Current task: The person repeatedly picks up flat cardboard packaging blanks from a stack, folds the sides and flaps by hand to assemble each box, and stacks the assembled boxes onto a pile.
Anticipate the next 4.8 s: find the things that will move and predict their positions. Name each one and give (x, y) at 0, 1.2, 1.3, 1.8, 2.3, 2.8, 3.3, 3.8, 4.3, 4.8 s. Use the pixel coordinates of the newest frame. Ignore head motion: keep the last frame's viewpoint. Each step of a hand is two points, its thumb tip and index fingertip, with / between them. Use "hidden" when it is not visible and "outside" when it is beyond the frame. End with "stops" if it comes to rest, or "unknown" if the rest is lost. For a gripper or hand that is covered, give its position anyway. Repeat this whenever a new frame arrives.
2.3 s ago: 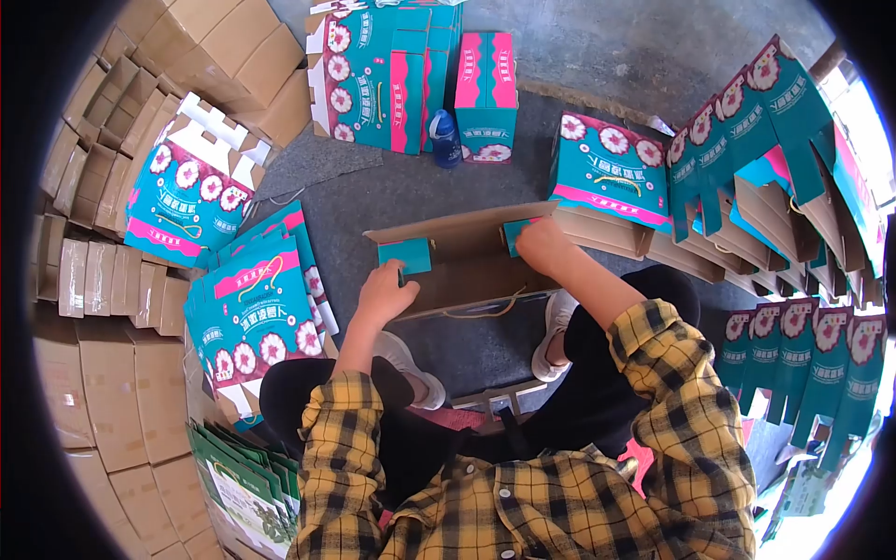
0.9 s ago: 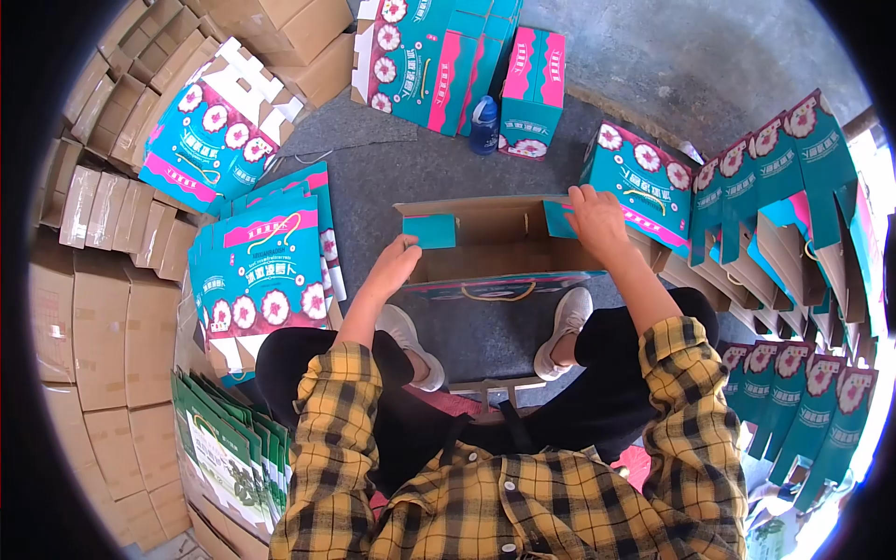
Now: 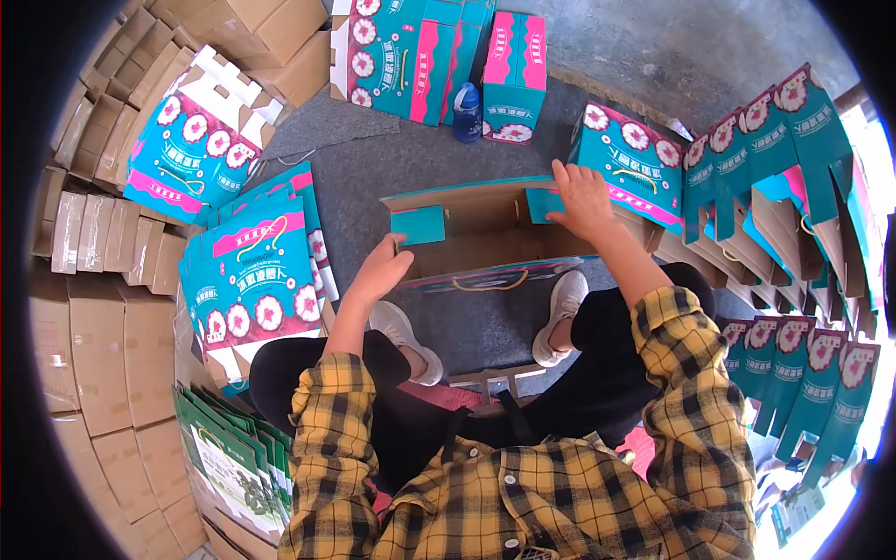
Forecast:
teal and pink cardboard gift box: (486, 235) (480, 247) (480, 245) (492, 247) (487, 248) (540, 223) (631, 177) (645, 160) stops
left hand: (405, 250)/(401, 232) (424, 249)/(399, 229) (427, 258)/(410, 229) (421, 260)/(403, 236) (424, 260)/(410, 241) (467, 244)/(452, 228) (577, 176)/(572, 153) (601, 169)/(591, 144) (562, 215)/(551, 196) (288, 312)/(289, 315)
right hand: (549, 201)/(558, 170) (541, 240)/(532, 190) (541, 239)/(532, 189) (593, 223)/(598, 211) (559, 252)/(587, 245) (625, 225)/(641, 211) (688, 226)/(705, 225) (684, 214)/(687, 214) (676, 240)/(682, 244) (682, 219)/(673, 205)

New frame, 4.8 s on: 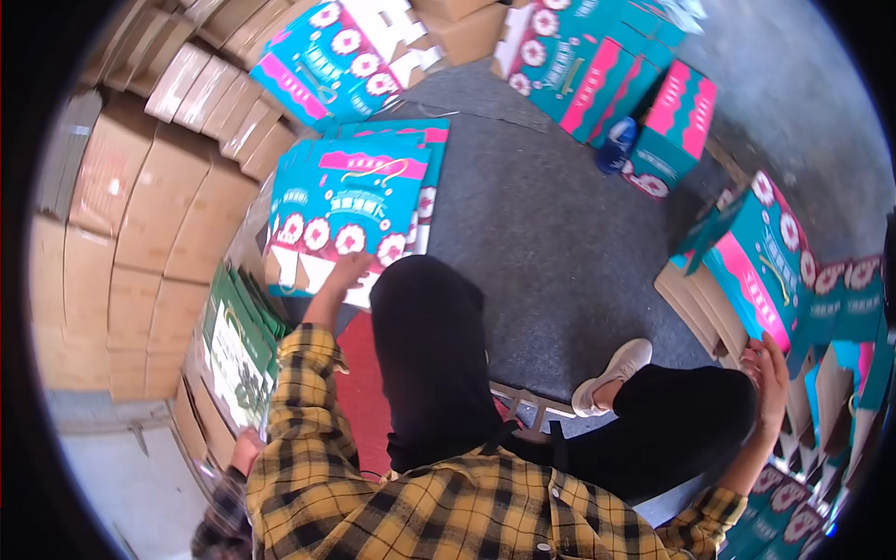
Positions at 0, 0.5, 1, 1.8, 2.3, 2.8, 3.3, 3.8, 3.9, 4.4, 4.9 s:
teal and pink cardboard gift box: (347, 217) (347, 221) (346, 215) (465, 197) (579, 273) (578, 280) (605, 261) (628, 253) (620, 256) stops
left hand: (372, 253)/(370, 255) (363, 290)/(364, 293) (361, 280)/(363, 287) (436, 209)/(450, 205) (591, 341)/(585, 331) (583, 332)/(552, 314) (543, 287)/(552, 239) (531, 305)/(581, 266) (528, 316)/(582, 282) (540, 333)/(585, 285) (553, 347)/(588, 295)
right hand: (766, 348)/(764, 330) (664, 308)/(663, 285) (652, 312)/(649, 288) (606, 274)/(608, 241) (593, 254)/(599, 230) (598, 264)/(593, 286) (645, 245)/(638, 262) (684, 226)/(671, 240) (677, 226)/(667, 239) (696, 206)/(707, 187) (679, 181)/(687, 159)

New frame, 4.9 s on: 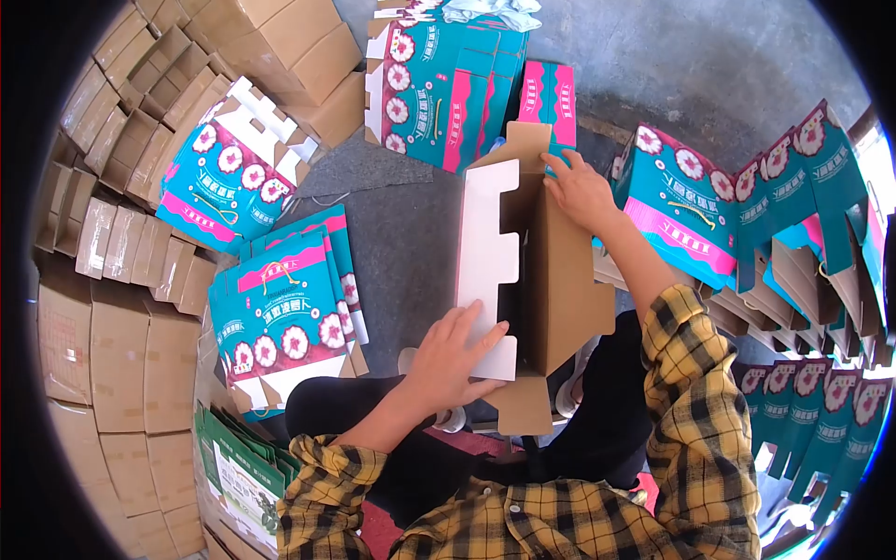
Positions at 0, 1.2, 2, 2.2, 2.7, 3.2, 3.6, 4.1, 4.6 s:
teal and pink cardboard gift box: (525, 273) (500, 274) (483, 288) (471, 283) (473, 275) (476, 272) (473, 274) (496, 307) (482, 230)
left hand: (497, 377)/(505, 322) (417, 304)/(414, 296) (445, 370)/(449, 320) (442, 370)/(448, 327) (461, 338)/(441, 293) (469, 343)/(454, 305) (376, 287)/(363, 288) (391, 306)/(410, 315) (363, 286)/(388, 283)
right hand: (554, 182)/(553, 158) (591, 224)/(602, 225) (588, 253)/(557, 229) (562, 265)/(557, 234) (534, 289)/(510, 253) (532, 289)/(514, 261) (554, 213)/(559, 205) (576, 212)/(564, 240) (597, 214)/(583, 220)

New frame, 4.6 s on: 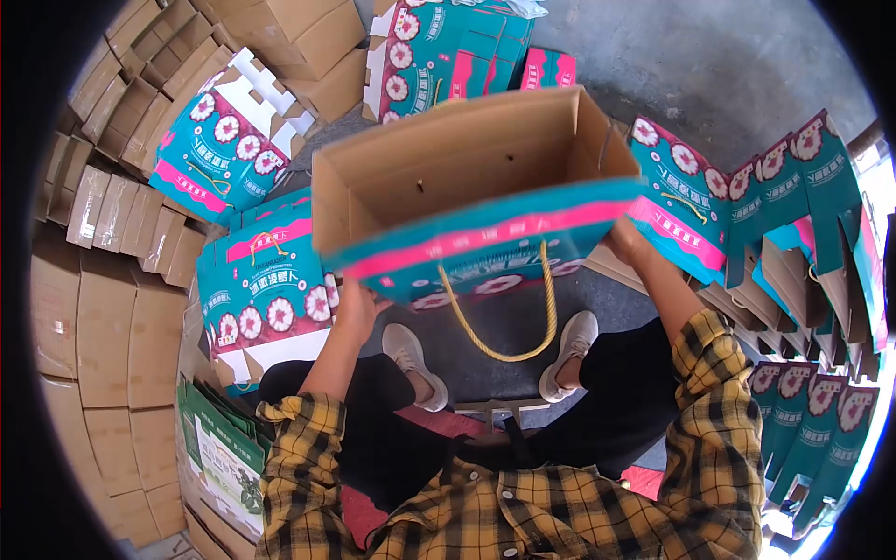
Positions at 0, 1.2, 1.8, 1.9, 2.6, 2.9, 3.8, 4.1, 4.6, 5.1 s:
teal and pink cardboard gift box: (476, 203) (484, 275) (495, 271) (496, 271) (489, 280) (485, 282) (488, 282) (487, 279) (536, 250) (669, 201)
left hand: (353, 252)/(378, 252) (419, 291)/(411, 276) (418, 292)/(408, 280) unknown
right hand: (591, 195)/(576, 202) (563, 270)/(563, 262) (572, 191)/(574, 214) (566, 192)/(571, 212) (547, 268)/(533, 219) (547, 267)/(534, 220) (558, 272)/(570, 259) (554, 281)/(574, 259) (626, 247)/(649, 217) (717, 259)/(742, 256)

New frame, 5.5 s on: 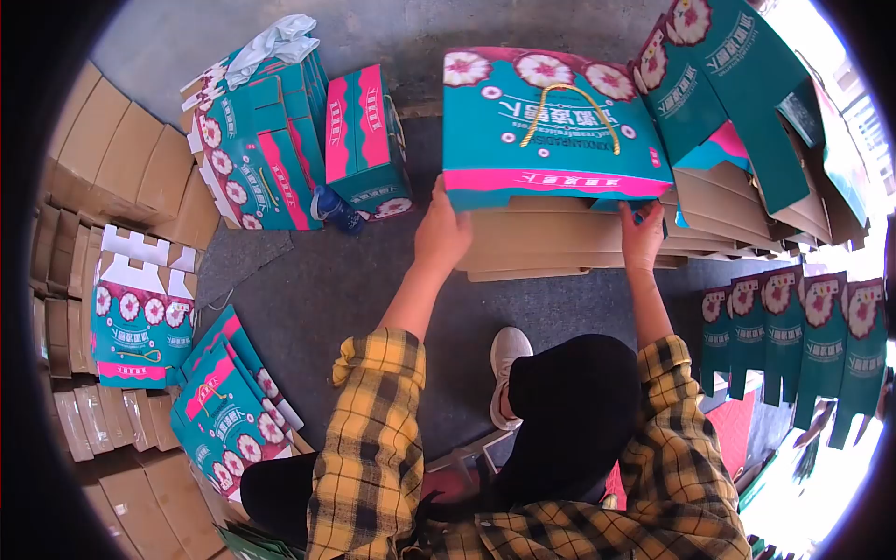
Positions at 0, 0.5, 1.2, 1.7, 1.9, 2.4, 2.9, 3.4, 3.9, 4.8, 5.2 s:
teal and pink cardboard gift box: (227, 417) (227, 417) (227, 417) (227, 417) (240, 443) (201, 443) (259, 406) (332, 370) (339, 363) (361, 352) (345, 350)
left hand: (461, 206)/(437, 173) (324, 411)/(321, 364) (305, 474)/(311, 468) (294, 475)/(296, 473) (284, 472)/(290, 471) (195, 462)/(197, 454) (231, 456)/(237, 443) (346, 436)/(342, 421) (338, 414)/(292, 387) (349, 460)/(333, 436) (333, 449)/(320, 420)
right hand: (620, 199)/(645, 195) (617, 294)/(626, 280) (454, 383)/(446, 359) (448, 371)/(445, 347) (444, 374)/(439, 351) (453, 380)/(447, 356) (439, 398)/(427, 374) (307, 402)/(331, 343) (331, 376)/(339, 352) (357, 286)/(376, 286) (338, 302)/(352, 305)

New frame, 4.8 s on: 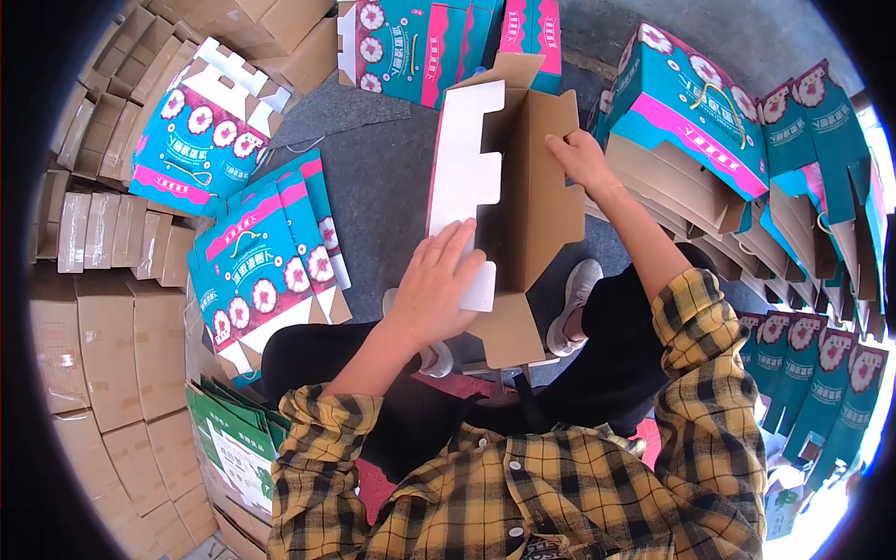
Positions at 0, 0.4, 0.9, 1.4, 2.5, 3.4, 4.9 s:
teal and pink cardboard gift box: (504, 203) (484, 198) (481, 188) (475, 189) (466, 209) (460, 209) (483, 215)
left hand: (475, 290)/(481, 252) (455, 276)/(459, 238) (436, 283)/(436, 254) (497, 303)/(478, 251) (425, 242)/(394, 199) (429, 252)/(403, 215) (370, 224)/(390, 225)
right hand: (549, 136)/(554, 148) (534, 137)/(535, 150) (537, 146)/(531, 146) (540, 168)/(536, 160) (533, 215)/(521, 164) (532, 203)/(534, 163) (586, 158)/(563, 175)

